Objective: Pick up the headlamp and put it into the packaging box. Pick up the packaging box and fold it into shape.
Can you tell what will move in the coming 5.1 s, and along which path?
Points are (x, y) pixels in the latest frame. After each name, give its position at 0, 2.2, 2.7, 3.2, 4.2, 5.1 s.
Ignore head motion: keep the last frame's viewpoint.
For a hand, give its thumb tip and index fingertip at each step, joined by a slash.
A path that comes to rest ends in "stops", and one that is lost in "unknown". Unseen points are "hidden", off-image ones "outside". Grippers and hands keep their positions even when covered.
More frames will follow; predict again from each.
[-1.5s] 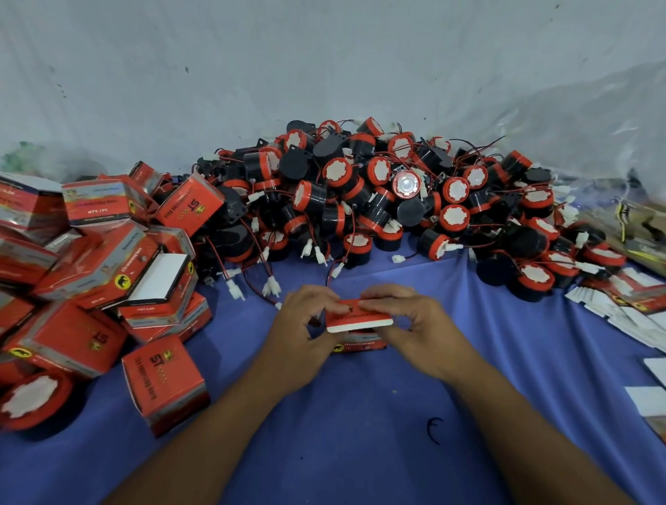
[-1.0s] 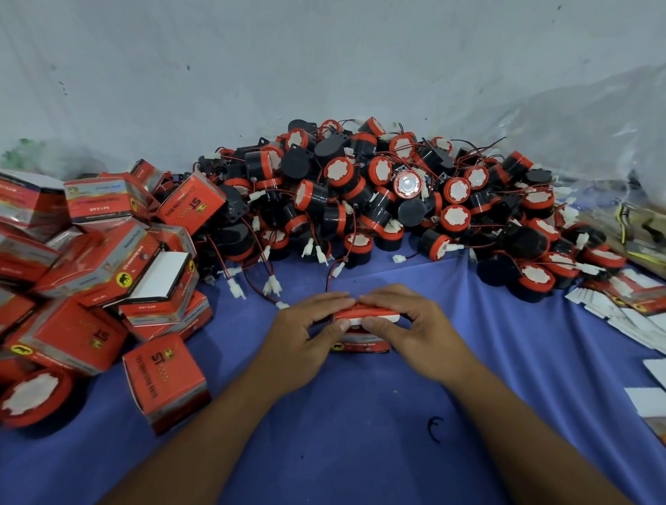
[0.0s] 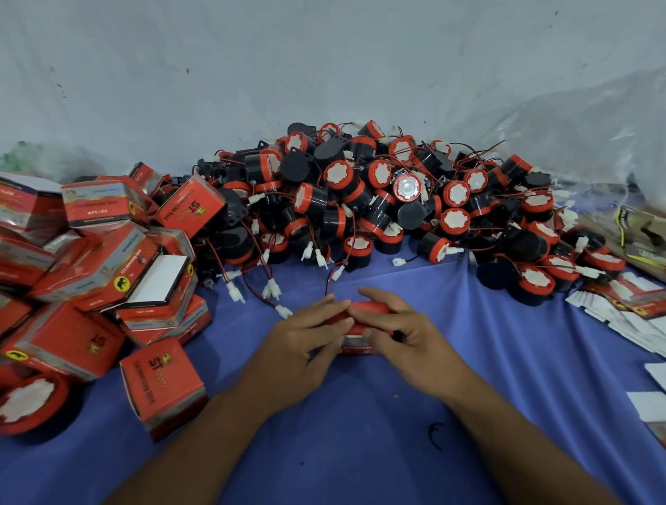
red cardboard packaging box: (359, 326) (32, 193) stops
red cardboard packaging box: (651, 413) hidden hidden (541, 298) (314, 306) (346, 310)
left hand: (338, 337)/(350, 316) (324, 305)/(321, 315) (330, 326)/(330, 334) (348, 312)/(348, 321) (286, 271)/(346, 285) (349, 323)/(340, 279)

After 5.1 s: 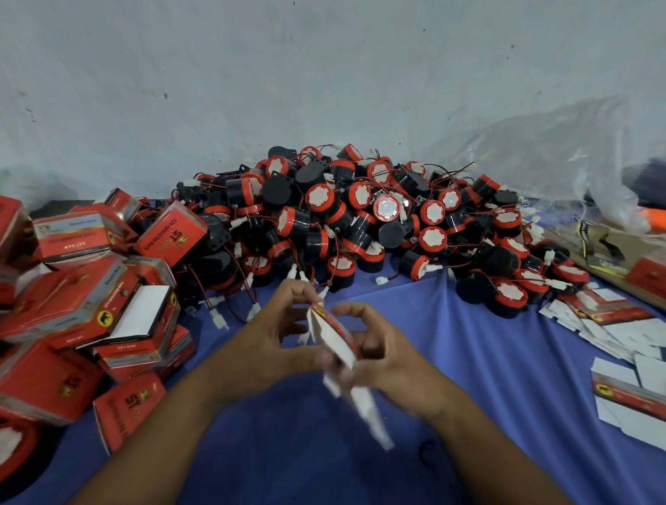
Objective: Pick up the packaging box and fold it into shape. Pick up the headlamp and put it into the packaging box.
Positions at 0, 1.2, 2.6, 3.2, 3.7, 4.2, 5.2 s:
red cardboard packaging box: (335, 342) (357, 328) (344, 332) (336, 339) (342, 330) (331, 333) (329, 333)
black and red wired headlamp: (317, 243) (317, 243) (317, 243) (317, 243) (317, 243) (317, 243) (349, 233)
left hand: (337, 349)/(326, 303) (349, 316)/(353, 284) (361, 359)/(322, 276) (358, 359)/(324, 288) (328, 359)/(314, 328) (334, 354)/(327, 332) (325, 364)/(317, 320)
right hand: (335, 374)/(331, 313) (359, 304)/(351, 299) (338, 328)/(331, 298) (340, 330)/(327, 295) (347, 357)/(355, 322) (361, 312)/(369, 352) (332, 246)/(348, 243)

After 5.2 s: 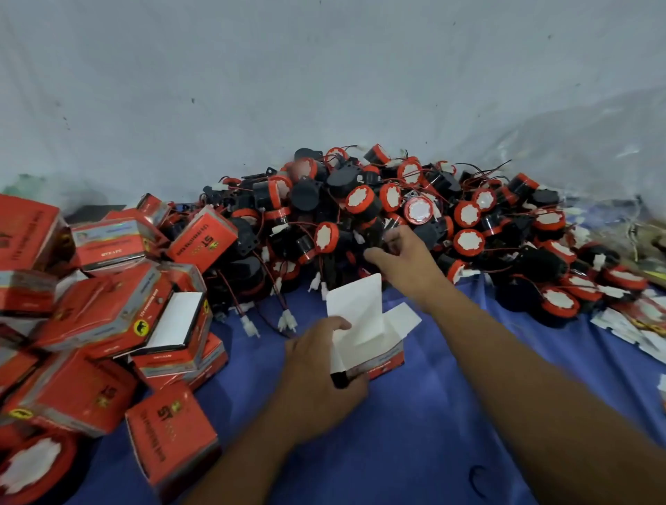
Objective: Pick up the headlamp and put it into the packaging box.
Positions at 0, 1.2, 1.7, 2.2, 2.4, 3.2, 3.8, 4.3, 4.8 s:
red cardboard packaging box: (366, 344) (370, 354) (356, 348) (355, 351) (357, 356) (348, 351) (357, 355) (362, 349) (367, 349)
black and red wired headlamp: (383, 237) (403, 345) (394, 346) (387, 350) (388, 358) hidden hidden (388, 348) hidden
left hand: (363, 377)/(354, 330) (380, 377)/(362, 327) (368, 338)/(367, 309) (357, 343)/(364, 343) (355, 343)/(373, 345) (340, 344)/(338, 321) (371, 340)/(369, 346) (365, 346)/(353, 314) (378, 363)/(368, 321)
right hand: (365, 250)/(381, 248) (408, 346)/(392, 351) (385, 349)/(403, 358) (387, 326)/(384, 341) (374, 337)/(373, 348) (357, 344)/(346, 348) (384, 348)/(379, 363) (386, 325)/(387, 327) (388, 356)/(370, 328)

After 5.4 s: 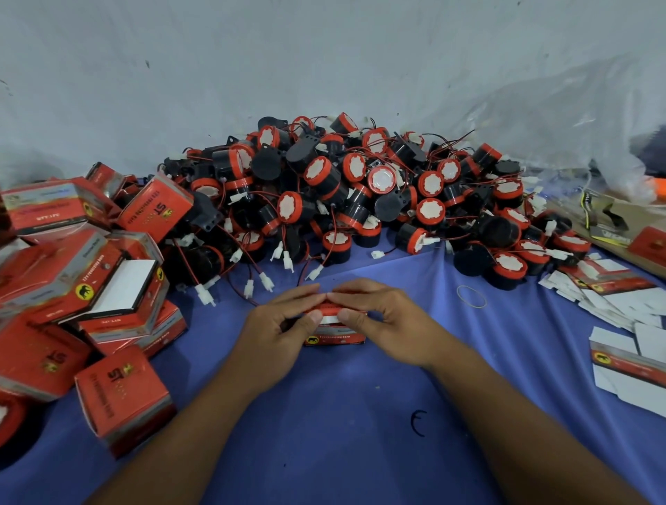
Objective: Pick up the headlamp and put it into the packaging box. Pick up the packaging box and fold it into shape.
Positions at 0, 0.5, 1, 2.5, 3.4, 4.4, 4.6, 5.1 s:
red cardboard packaging box: (334, 324) (337, 317) (323, 314) (138, 180) stops
red cardboard packaging box: (630, 365) (630, 365) (630, 365) hidden hidden (322, 314) (324, 320) (330, 310)
left hand: (317, 310)/(327, 291) (326, 338)/(322, 295) (322, 331)/(312, 292) unknown
right hand: (340, 309)/(327, 292) (331, 345)/(324, 291) (327, 334)/(326, 300) unknown

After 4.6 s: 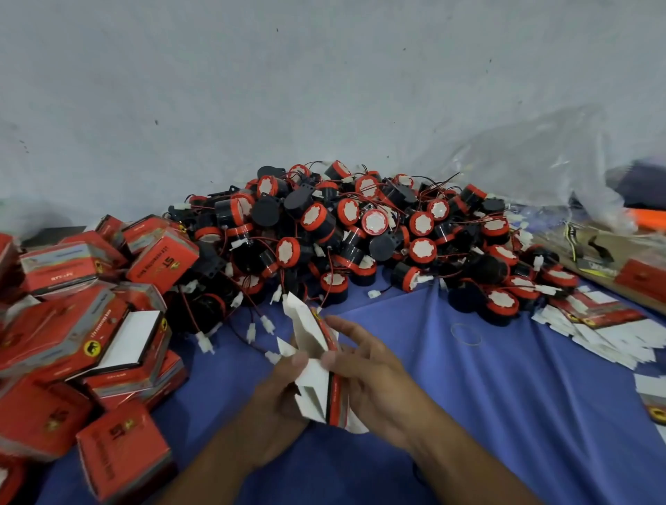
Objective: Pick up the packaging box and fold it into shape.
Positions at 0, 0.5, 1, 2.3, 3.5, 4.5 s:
red cardboard packaging box: (323, 367) (328, 357) (311, 373) (342, 338) (345, 351) (339, 341)
left hand: (313, 348)/(342, 339) (287, 314)/(328, 317) (306, 347)/(314, 332) (358, 369)/(335, 309) (362, 372)/(328, 316) (348, 381)/(316, 301)
right hand: (317, 361)/(318, 319) (349, 351)/(332, 316) (309, 375)/(302, 340) (370, 299)/(335, 318) (350, 331)/(341, 306) (338, 369)/(340, 307)

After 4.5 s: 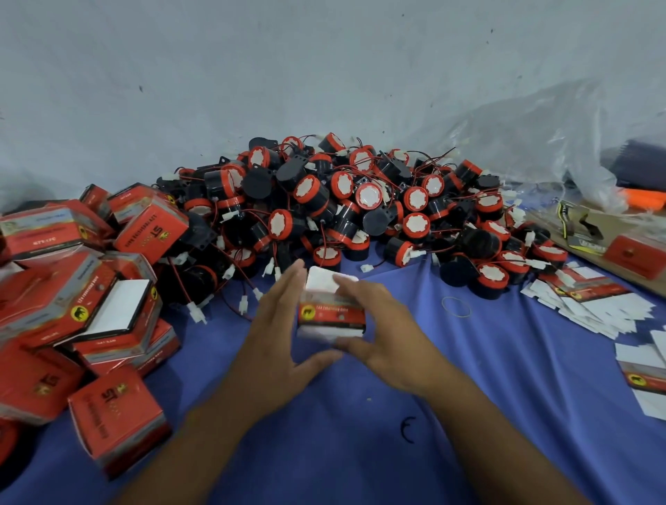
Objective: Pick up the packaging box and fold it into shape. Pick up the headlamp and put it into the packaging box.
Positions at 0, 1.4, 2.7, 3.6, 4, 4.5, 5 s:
red cardboard packaging box: (331, 309) (327, 320) (319, 320) (322, 330) (328, 331) (330, 338) (321, 340)
black and red wired headlamp: (457, 271) (431, 257) (316, 321) (322, 323) (328, 325) (325, 333) (319, 335)
left hand: (339, 348)/(308, 270) (319, 346)/(306, 307) (329, 347)/(311, 299) (326, 349)/(311, 311) (319, 329)/(324, 318) (303, 316)/(316, 322) (308, 317)/(294, 310)
right hand: (330, 337)/(332, 277) (426, 260)/(442, 270) (310, 338)/(314, 318) (317, 334)/(320, 316) (348, 313)/(333, 315) (321, 302)/(323, 312) (315, 312)/(319, 313)

